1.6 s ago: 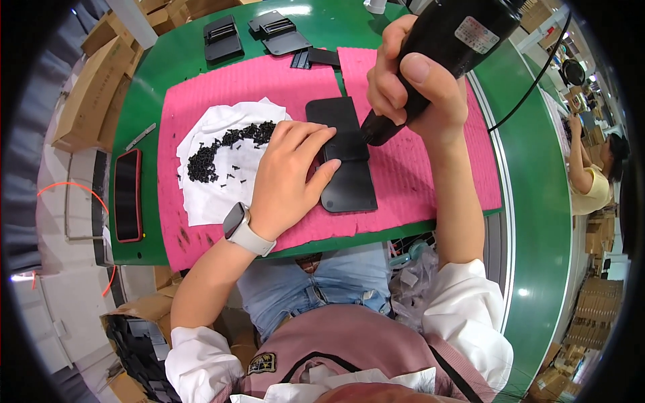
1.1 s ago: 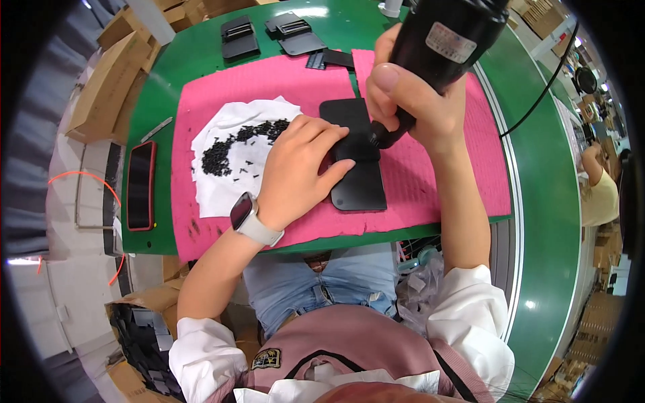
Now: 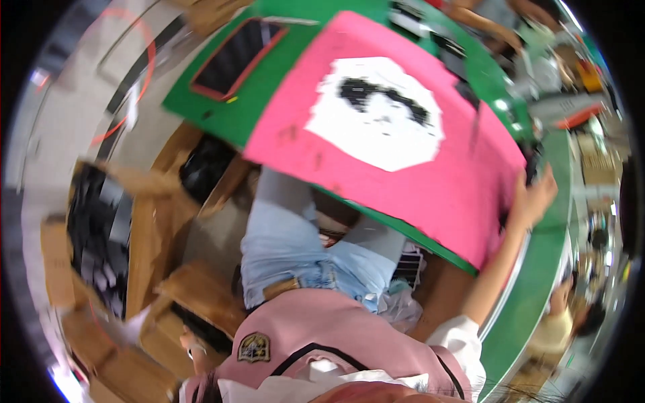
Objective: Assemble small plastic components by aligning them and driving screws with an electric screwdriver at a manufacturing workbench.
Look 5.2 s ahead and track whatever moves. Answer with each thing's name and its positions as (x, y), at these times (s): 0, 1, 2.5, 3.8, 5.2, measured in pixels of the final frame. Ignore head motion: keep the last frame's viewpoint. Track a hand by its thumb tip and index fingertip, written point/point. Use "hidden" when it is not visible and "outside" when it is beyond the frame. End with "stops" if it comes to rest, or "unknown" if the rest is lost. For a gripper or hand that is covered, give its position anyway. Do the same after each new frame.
black electric screwdriver: (526, 176) (538, 199) (538, 199) (538, 199) (577, 194)
black hinged plastic assembly: (450, 52) (451, 45) (449, 74) (489, 185) (489, 185)
small black cover plate: hidden hidden (466, 86) (485, 180) (485, 180)
left hand: (183, 323)/(186, 330) (427, 62)/(431, 59) (452, 75)/(439, 53) (437, 157)/(439, 147) (457, 124)/(455, 126)
right hand: (520, 168)/(544, 161) (446, 56)/(470, 53) (473, 83)/(476, 76) (513, 179)/(518, 189) (609, 195)/(599, 157)

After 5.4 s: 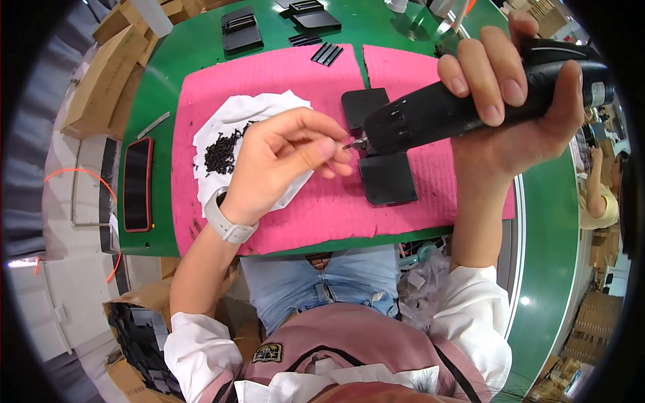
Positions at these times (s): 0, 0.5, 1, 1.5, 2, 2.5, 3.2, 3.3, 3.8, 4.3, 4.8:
black electric screwdriver: (479, 103) (476, 100) (486, 70) (441, 51) (436, 54) (475, 70) (493, 111) (489, 110) (476, 105) (467, 103) (456, 97)
white cloth: (242, 146) (242, 146) (242, 146) (242, 146) (242, 146) (242, 146) (258, 145) (254, 145) (267, 143) (260, 141) (251, 140)
pile of small black screws: (224, 151) (224, 151) (224, 151) (224, 151) (224, 151) (224, 151) (276, 130) (272, 130) (252, 134) (244, 135) (237, 136)
left hand: (330, 143)/(336, 132) (345, 167)/(348, 142) (368, 134)/(348, 119) (366, 141)/(351, 128) (364, 141)/(351, 129) (360, 142)/(345, 132) (265, 148)/(269, 136) (246, 149)/(250, 139) (289, 181)/(297, 169) (229, 162)/(226, 151) (283, 169)/(277, 144)
right hand: (574, 77)/(526, 18) (548, 74)/(498, 33) (461, 52)/(435, 34) (389, 111)/(397, 79) (382, 120)/(390, 94) (439, 65)/(405, 43) (515, 100)/(471, 51) (508, 98)/(467, 54) (498, 97)/(448, 52) (482, 87)/(451, 50) (481, 95)/(432, 54)

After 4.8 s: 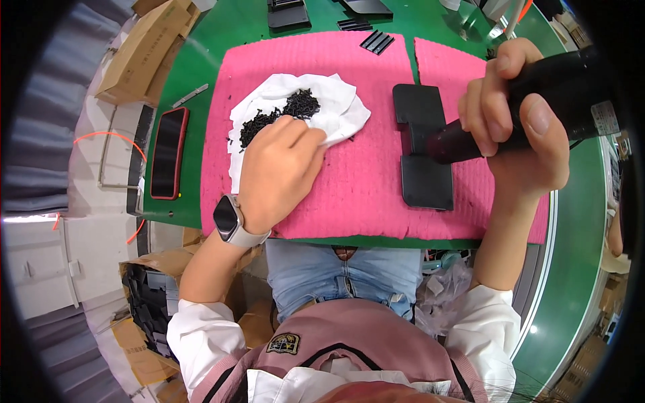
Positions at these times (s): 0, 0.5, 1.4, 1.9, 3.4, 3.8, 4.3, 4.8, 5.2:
black electric screwdriver: (519, 109) (520, 107) (545, 115) (540, 131) (553, 89) (544, 82) (551, 100) (533, 114) (486, 81)
black hinged plastic assembly: (422, 145) (422, 145) (422, 145) (422, 145) (439, 145) (435, 147) (418, 148) (157, 282) hidden
small black cover plate: (422, 139) (422, 139) (422, 139) (422, 139) (445, 140) (442, 142) (426, 141) hidden hidden
white cloth: (292, 121) (267, 125) stops
left hand: (322, 154)/(319, 128) (254, 124)/(251, 102) (353, 119)/(350, 114) (395, 124)/(391, 126) (425, 135)/(403, 121) (425, 137)/(404, 127) (431, 137)/(417, 139) (160, 272)/(170, 275) (278, 355)/(291, 357)
right hand: (543, 112)/(495, 57) (554, 112)/(505, 57) (577, 112)/(533, 58) (616, 159)/(587, 89) (524, 59)/(517, 63) (519, 58)/(502, 57) (545, 80)/(520, 43) (519, 103)/(537, 88) (471, 68)/(483, 31)

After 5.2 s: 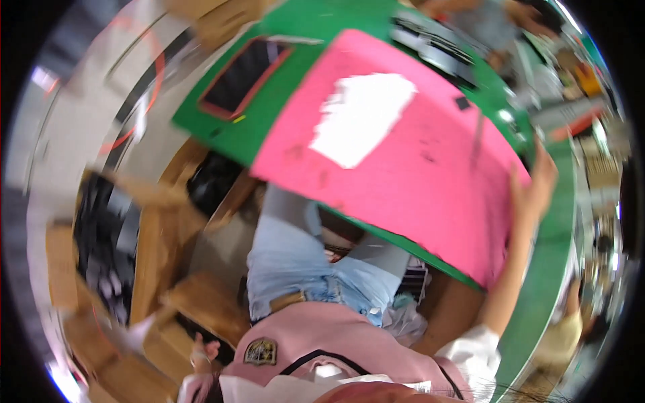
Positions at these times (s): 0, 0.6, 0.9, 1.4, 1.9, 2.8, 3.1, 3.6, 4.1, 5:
black electric screwdriver: (524, 176) (540, 215) (540, 215) (540, 215) (540, 215) (540, 215) (540, 215) (534, 217) (533, 201) (563, 198)
black hinged plastic assembly: (435, 47) (443, 44) (459, 45) (427, 89) (434, 101) (436, 119) (431, 202) (441, 213) stops
small black cover plate: (462, 103) (466, 104) (468, 104) (471, 105) (468, 105) (440, 120) (436, 211) (448, 213) stops
left hand: (203, 331)/(216, 338) (194, 181)/(196, 174) (394, 109)/(397, 96) (420, 70)/(425, 72) (431, 82)/(433, 84) (445, 108)/(445, 102) (443, 206)/(456, 181) (432, 133)/(436, 123) (446, 131)/(440, 126) (458, 172)/(455, 167)
right hand: (518, 162)/(540, 144) (423, 43)/(454, 33) (447, 50)/(475, 43) (478, 113)/(479, 92) (479, 109)/(476, 98) (444, 119)/(447, 94) (531, 140)/(524, 132) (551, 197)/(555, 194) (528, 182)/(533, 188) (607, 250)/(598, 175)

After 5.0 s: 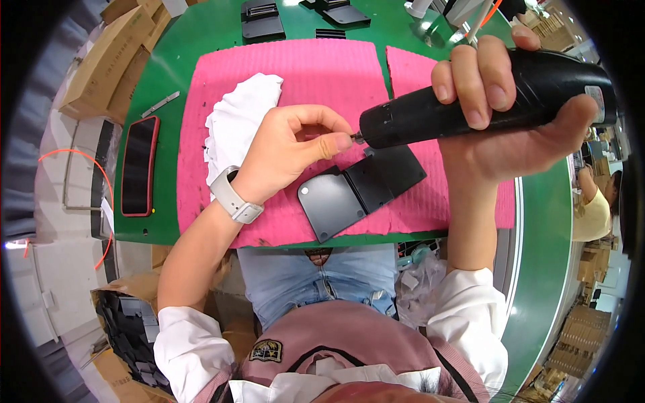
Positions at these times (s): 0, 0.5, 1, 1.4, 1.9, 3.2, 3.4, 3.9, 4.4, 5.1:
black electric screwdriver: (484, 101) (484, 108) (439, 107) (453, 120) (501, 123) (484, 124) (481, 126) (472, 118) (478, 137) (492, 203)
left hand: (348, 141)/(347, 134) (353, 166)/(344, 148) (355, 168)/(335, 157) (357, 167)/(331, 158) (321, 138)/(321, 129) (323, 122)/(318, 120) (353, 151)/(350, 138) (355, 171)/(350, 151) (351, 184)/(348, 156) (367, 217)/(379, 168)
right hand: (597, 141)/(522, 35) (572, 176)/(451, 58) (508, 171)/(392, 77) (467, 185)/(391, 89) (596, 167)/(539, 72) (586, 148)/(520, 60) (592, 161)/(543, 76) (580, 134)/(512, 59) (571, 121)/(499, 53) (557, 284)/(519, 171)

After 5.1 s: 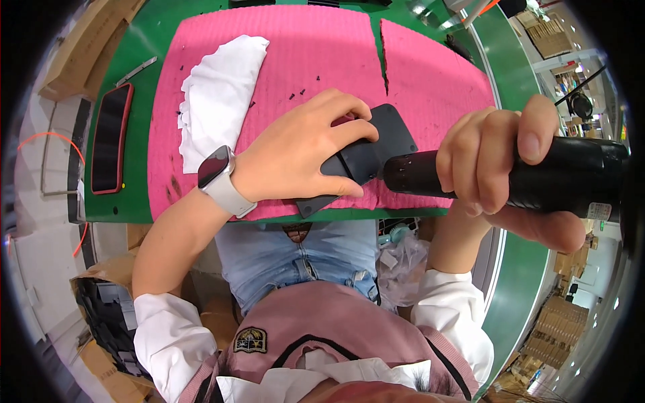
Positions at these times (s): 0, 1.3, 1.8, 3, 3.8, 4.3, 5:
black electric screwdriver: (509, 176) (488, 118) (493, 100) stops
black hinged plastic assembly: (358, 159) (196, 200) hidden hidden hidden hidden hidden
black hinged plastic assembly: outside outside outside (253, 76) (285, 96) (285, 103) (388, 134)
small black cover plate: (320, 4) (320, 4) (320, 4) (320, 8) (288, 84) (281, 89) (398, 124)
left hand: (354, 189)/(370, 138) (225, 251)/(196, 228) (210, 359)/(210, 364) (197, 60)/(212, 36) (219, 60)/(248, 53) (227, 66)/(257, 63) (285, 95)/(288, 85)
right hand: (566, 269)/(539, 146) (492, 70)/(486, 59) (365, 8)/outside (328, 7)/outside (310, 63)/(290, 51) (316, 85)/(294, 71) (405, 144)/(412, 123)

